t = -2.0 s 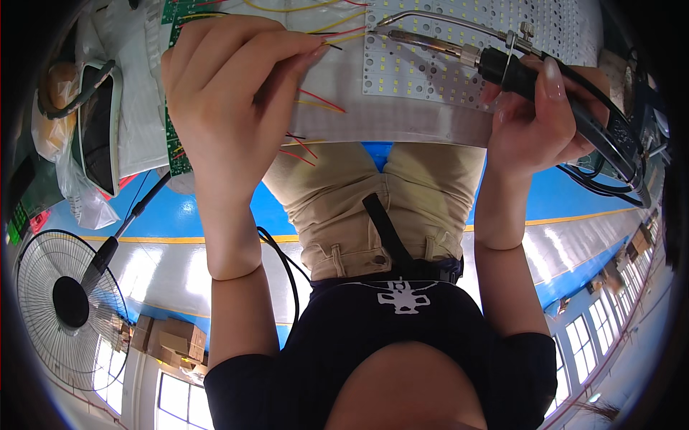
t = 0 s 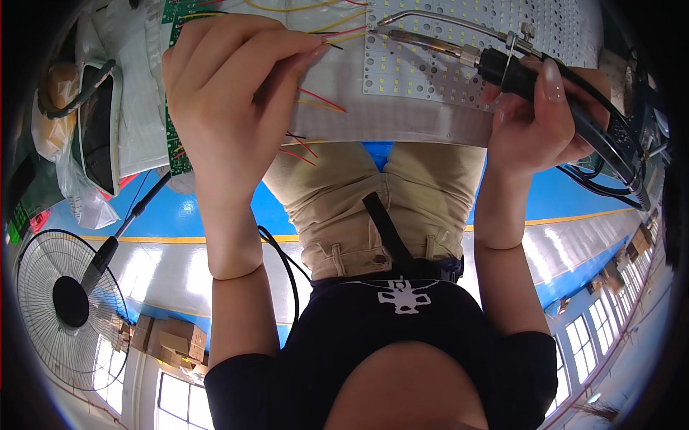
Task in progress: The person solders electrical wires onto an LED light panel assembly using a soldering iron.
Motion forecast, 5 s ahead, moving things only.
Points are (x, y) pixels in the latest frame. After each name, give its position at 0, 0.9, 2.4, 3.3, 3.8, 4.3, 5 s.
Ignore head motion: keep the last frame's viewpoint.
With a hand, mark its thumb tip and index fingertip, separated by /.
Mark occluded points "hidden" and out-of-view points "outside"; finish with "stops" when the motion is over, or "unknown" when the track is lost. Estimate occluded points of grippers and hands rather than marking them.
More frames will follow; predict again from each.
yellow wire: (326, 41) (326, 40) (332, 39) (332, 40) hidden hidden (291, 37)
right hand: (540, 62)/(544, 68) (523, 71)/(545, 55) (527, 70)/(541, 53) (534, 61)/(536, 68) (535, 66)/(543, 64) (540, 67)/(542, 76) (539, 60)/(542, 71)

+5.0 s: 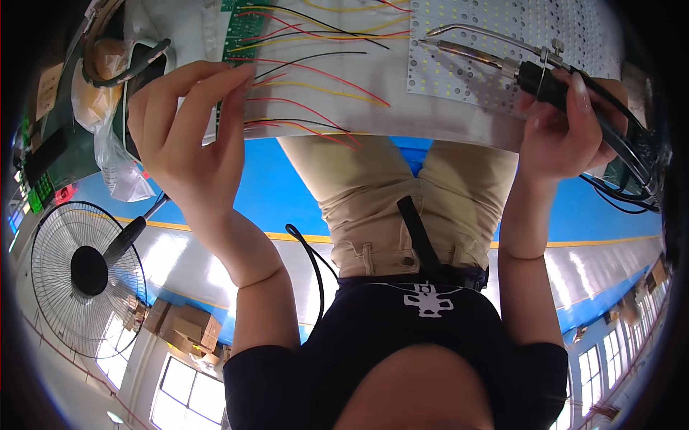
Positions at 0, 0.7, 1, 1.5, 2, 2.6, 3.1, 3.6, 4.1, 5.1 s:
soldering iron with solder feed tube: (549, 87) (539, 82) (537, 83) (539, 83) (539, 81) (538, 85) (540, 86) (539, 84) (543, 87) (506, 144)
red wire: (321, 72) (333, 58) (354, 55) (367, 44) (376, 53) (376, 54) (379, 51) stops
left hand: (238, 86)/(243, 71) (305, 60)/(302, 52) (337, 59)/(334, 50) (326, 65)/(349, 46) (332, 82)/(359, 55) (335, 79)/(361, 54) (335, 65)/(365, 49) (334, 67)/(364, 53) unknown
right hand: (563, 70)/(566, 81) (565, 80)/(567, 80) (566, 80)/(567, 82) (566, 80)/(569, 80) (553, 77)/(558, 68) (548, 80)/(562, 67) (551, 80)/(564, 67) (554, 80)/(563, 65) (552, 85)/(564, 67) (487, 153)/(494, 146)

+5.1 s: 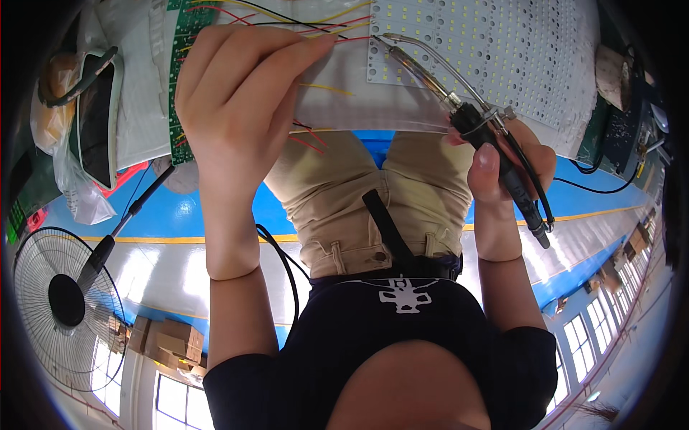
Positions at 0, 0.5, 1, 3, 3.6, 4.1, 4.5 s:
soldering iron with solder feed tube: (477, 131) (470, 132) (467, 133) (457, 139) (455, 143) (451, 141) hidden
left hand: (303, 62)/(319, 41) (289, 57)/(320, 39) (288, 58)/(322, 38) (296, 59)/(333, 36) (293, 58)/(326, 38) (295, 58)/(332, 35) (296, 59)/(333, 36)
right hand: (458, 141)/(464, 134) (452, 150)/(462, 138) (444, 149)/(480, 133) (440, 150)/(479, 150) stops

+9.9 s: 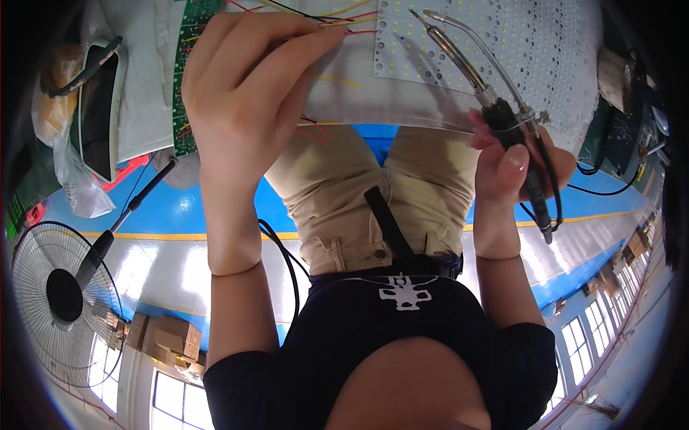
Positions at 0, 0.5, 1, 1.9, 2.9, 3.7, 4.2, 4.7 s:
soldering iron with solder feed tube: (506, 127) (581, 95) (575, 81) (517, 70) (523, 72) (513, 71) stops
red wire: (349, 33) (296, 31) stops
yellow wire: (322, 78) (322, 78) (309, 72) (347, 44) (349, 37) (350, 43) (353, 44) hidden
left hand: (299, 49)/(342, 28) (213, 90)/(211, 78) (285, 80)/(286, 63) (314, 48)/(328, 36) (321, 49)/(332, 39) (319, 49)/(333, 38) (331, 50)/(344, 40) unknown
right hand: (492, 146)/(499, 126) (596, 112)/(581, 94) (598, 91)/(569, 88) (542, 60)/(528, 73) (548, 60)/(540, 80) (535, 53)/(532, 83) (534, 63)/(533, 84) (536, 66)/(533, 87)

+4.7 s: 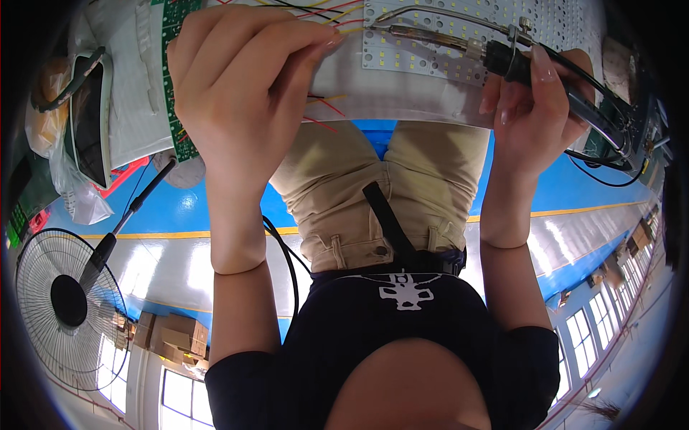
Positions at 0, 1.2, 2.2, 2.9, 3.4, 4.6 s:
yellow wire: hidden (344, 31) (283, 45) stops
red wire: (326, 103) (326, 103) (284, 81) (324, 50) stops
right hand: (541, 54)/(538, 77) (547, 55)/(548, 83) (548, 52)/(545, 75) (535, 45)/(537, 75) (531, 45)/(538, 79) (538, 53)/(538, 73)

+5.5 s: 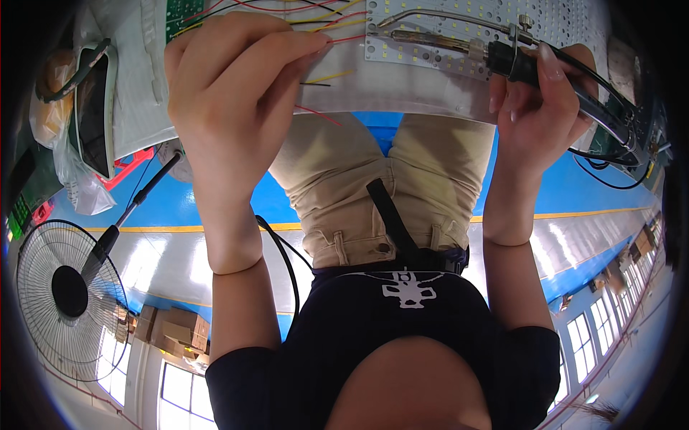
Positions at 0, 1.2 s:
red wire: (334, 41) (307, 47)
left hand: (299, 56)/(310, 38) (279, 84)/(279, 65)

